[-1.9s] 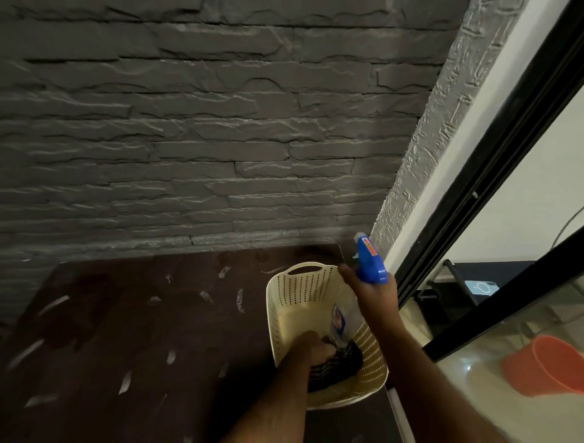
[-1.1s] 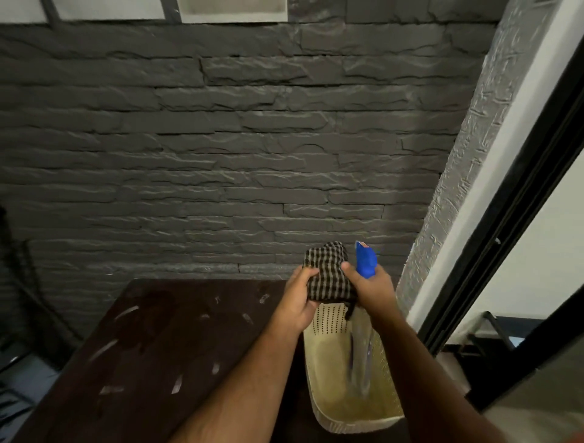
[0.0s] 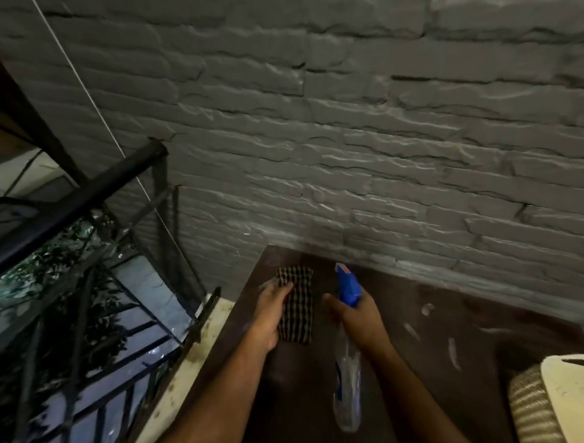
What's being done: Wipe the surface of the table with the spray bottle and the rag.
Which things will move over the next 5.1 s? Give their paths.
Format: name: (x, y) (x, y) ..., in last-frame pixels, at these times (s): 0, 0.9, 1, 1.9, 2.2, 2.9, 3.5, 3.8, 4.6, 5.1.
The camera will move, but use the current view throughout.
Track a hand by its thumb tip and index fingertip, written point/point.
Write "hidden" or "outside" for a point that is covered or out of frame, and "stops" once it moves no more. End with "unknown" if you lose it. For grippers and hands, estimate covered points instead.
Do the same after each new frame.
clear spray bottle with blue nozzle: (347, 354) (333, 312) (331, 315) (311, 312) (313, 308) (318, 306) (321, 313) (319, 317) (301, 345) (293, 355)
black and white checkered rag: (296, 304) (246, 255) (248, 256) (263, 247) (286, 259) (277, 252) (293, 267) (281, 251) (285, 272) (280, 274)
left hand: (290, 284)/(291, 281) (244, 244)/(244, 239) (246, 244)/(246, 238) (266, 243)/(259, 235) (290, 273)/(287, 264) (278, 252)/(271, 248) (290, 265)/(288, 263) (285, 251)/(282, 251) (282, 273)/(283, 263) (275, 276)/(279, 262)
right hand: (325, 298)/(333, 291) (311, 271)/(317, 274) (308, 277)/(313, 279) (290, 273)/(296, 275) (295, 263)/(300, 269) (299, 266)/(305, 270) (301, 275)/(307, 279) (301, 280)/(306, 285) (275, 312)/(282, 317) (267, 320)/(275, 323)

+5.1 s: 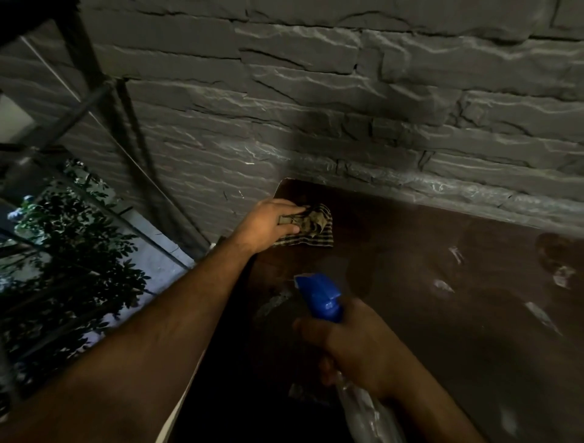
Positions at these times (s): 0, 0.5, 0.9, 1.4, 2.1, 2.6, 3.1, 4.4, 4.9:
clear spray bottle with blue nozzle: (358, 402) (368, 441) outside outside outside outside outside outside outside
black and white checkered rag: (306, 226) (302, 232) (293, 241) (280, 256) (315, 347) (291, 315) (285, 280) (309, 326) (278, 333)
left hand: (298, 230)/(302, 207) (292, 237)/(295, 216) (283, 246)/(281, 227) (266, 266)/(267, 250) (293, 344)/(300, 329) (280, 320)/(285, 306) (274, 282)/(275, 268) (293, 323)/(299, 308) (260, 342)/(265, 320)
right hand: (296, 324)/(311, 329) (316, 356)/(330, 366) (315, 348)/(328, 360) (332, 337)/(338, 345) (342, 352)/(348, 363) (331, 351)/(339, 360) (326, 341)/(338, 354) (327, 362)/(331, 370) outside

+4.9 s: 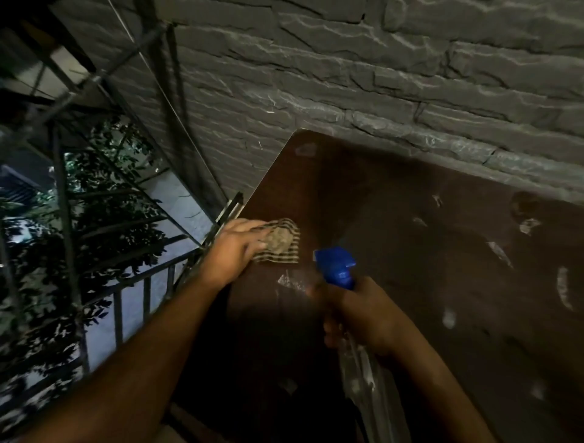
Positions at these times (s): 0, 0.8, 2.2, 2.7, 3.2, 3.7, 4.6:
clear spray bottle with blue nozzle: (363, 367) (283, 415) outside (297, 440) outside outside outside
black and white checkered rag: (276, 241) (265, 240) (258, 259) (257, 274) (252, 323) (231, 323) (232, 304)
left hand: (260, 245)/(266, 230) (253, 241)/(258, 224) (245, 262)/(249, 244) (244, 281)/(250, 270) (234, 318)/(248, 304) (217, 325)/(229, 309) (218, 304)/(230, 282)
right hand: (309, 292)/(313, 295) (227, 340)/(239, 348) (282, 374)/(291, 363) (251, 324)/(260, 339) (229, 345)/(234, 358) (220, 360)/(226, 362) outside

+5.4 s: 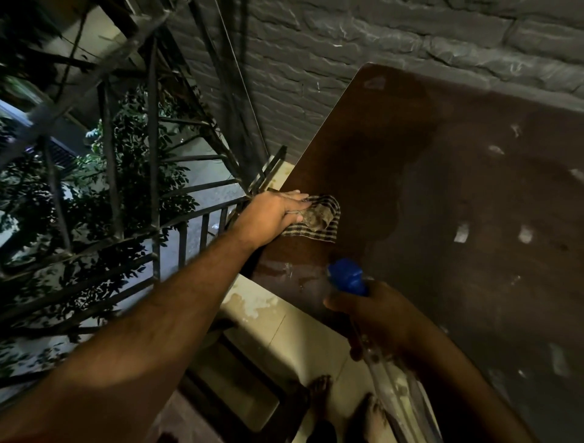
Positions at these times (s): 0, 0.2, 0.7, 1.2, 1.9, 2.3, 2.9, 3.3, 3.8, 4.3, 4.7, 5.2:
clear spray bottle with blue nozzle: (383, 370) (372, 366) (350, 358) (347, 352) (391, 335) (408, 341) (453, 319) (492, 287) (531, 240) (494, 180) (469, 145) (525, 112)
black and white checkered rag: (313, 217) (305, 241) (287, 261) (293, 295) (317, 245) (323, 222) (373, 246) (404, 181) (413, 179) (405, 83) (422, 83) (422, 76)
left hand: (300, 219)/(310, 199) (291, 242)/(301, 223) (277, 258)/(290, 243) (280, 297)/(295, 284) (302, 245)/(309, 232) (306, 224)/(313, 210) (353, 232)/(367, 224) (387, 180)/(395, 168) (395, 176)/(408, 160) (396, 87)/(394, 77) (410, 82)/(410, 77) (422, 79)/(407, 74)
right hand: (324, 301)/(334, 301) (317, 288)/(323, 292) (297, 275)/(302, 282) (293, 269)/(300, 276) (346, 247)/(352, 257) (368, 248)/(369, 260) (413, 230)/(413, 243) (446, 204)/(446, 221) (486, 162)/(476, 170) (467, 118)/(462, 135) (451, 87)/(452, 100) (521, 42)/(516, 61)

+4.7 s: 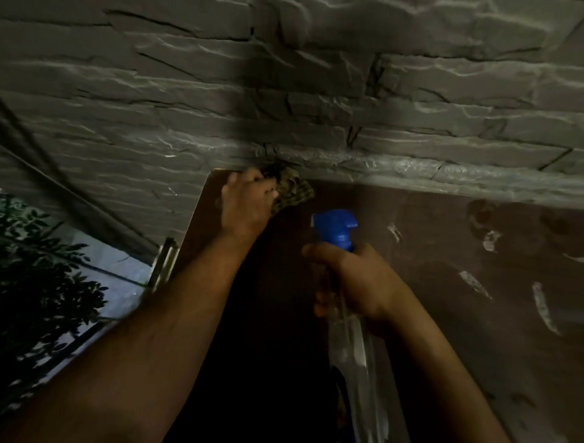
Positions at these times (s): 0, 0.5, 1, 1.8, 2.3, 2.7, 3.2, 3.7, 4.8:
clear spray bottle with blue nozzle: (349, 340) (401, 283) (417, 320) (448, 350) (443, 363) (447, 355) (444, 367) (427, 442) outside
black and white checkered rag: (284, 188) (281, 181) (279, 177) (341, 202) (319, 203) (317, 196) (328, 192) (318, 194) (323, 219)
left hand: (269, 191)/(268, 183) (281, 189)/(264, 180) (283, 179)/(263, 176) (333, 205)/(319, 204) (309, 210)/(310, 196) (305, 197)/(307, 187) (319, 197)/(318, 190) (310, 201)/(307, 186) (310, 228)/(309, 216)
right hand: (303, 252)/(312, 259) (365, 189)/(368, 202) (370, 225)/(375, 242) (392, 248)/(397, 260) (381, 263)/(384, 273) (390, 254)/(394, 261) (387, 266)/(391, 270) (369, 336)/(371, 348) (390, 350)/(400, 353)

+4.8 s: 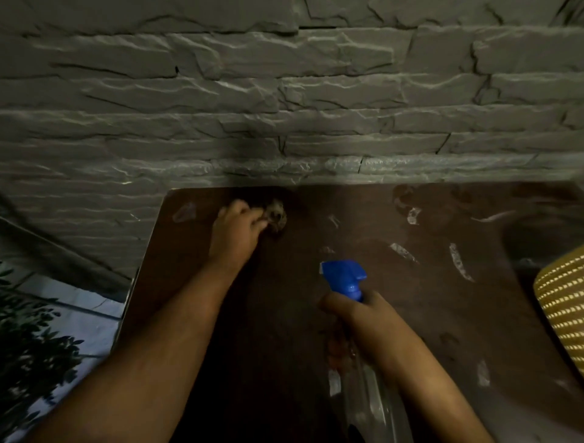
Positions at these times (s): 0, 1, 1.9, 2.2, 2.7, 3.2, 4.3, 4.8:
clear spray bottle with blue nozzle: (362, 388) outside outside outside outside outside outside outside
black and white checkered rag: (271, 216) (271, 238) (289, 280) (296, 296) (305, 328) (240, 352) outside outside
left hand: (261, 226)/(259, 216) (261, 247)/(256, 236) (282, 288)/(277, 272) (288, 304)/(284, 284) (298, 340)/(290, 317) (232, 375)/(226, 354) outside outside
right hand: (316, 300)/(327, 304) (335, 339)/(342, 343) outside outside outside outside outside outside

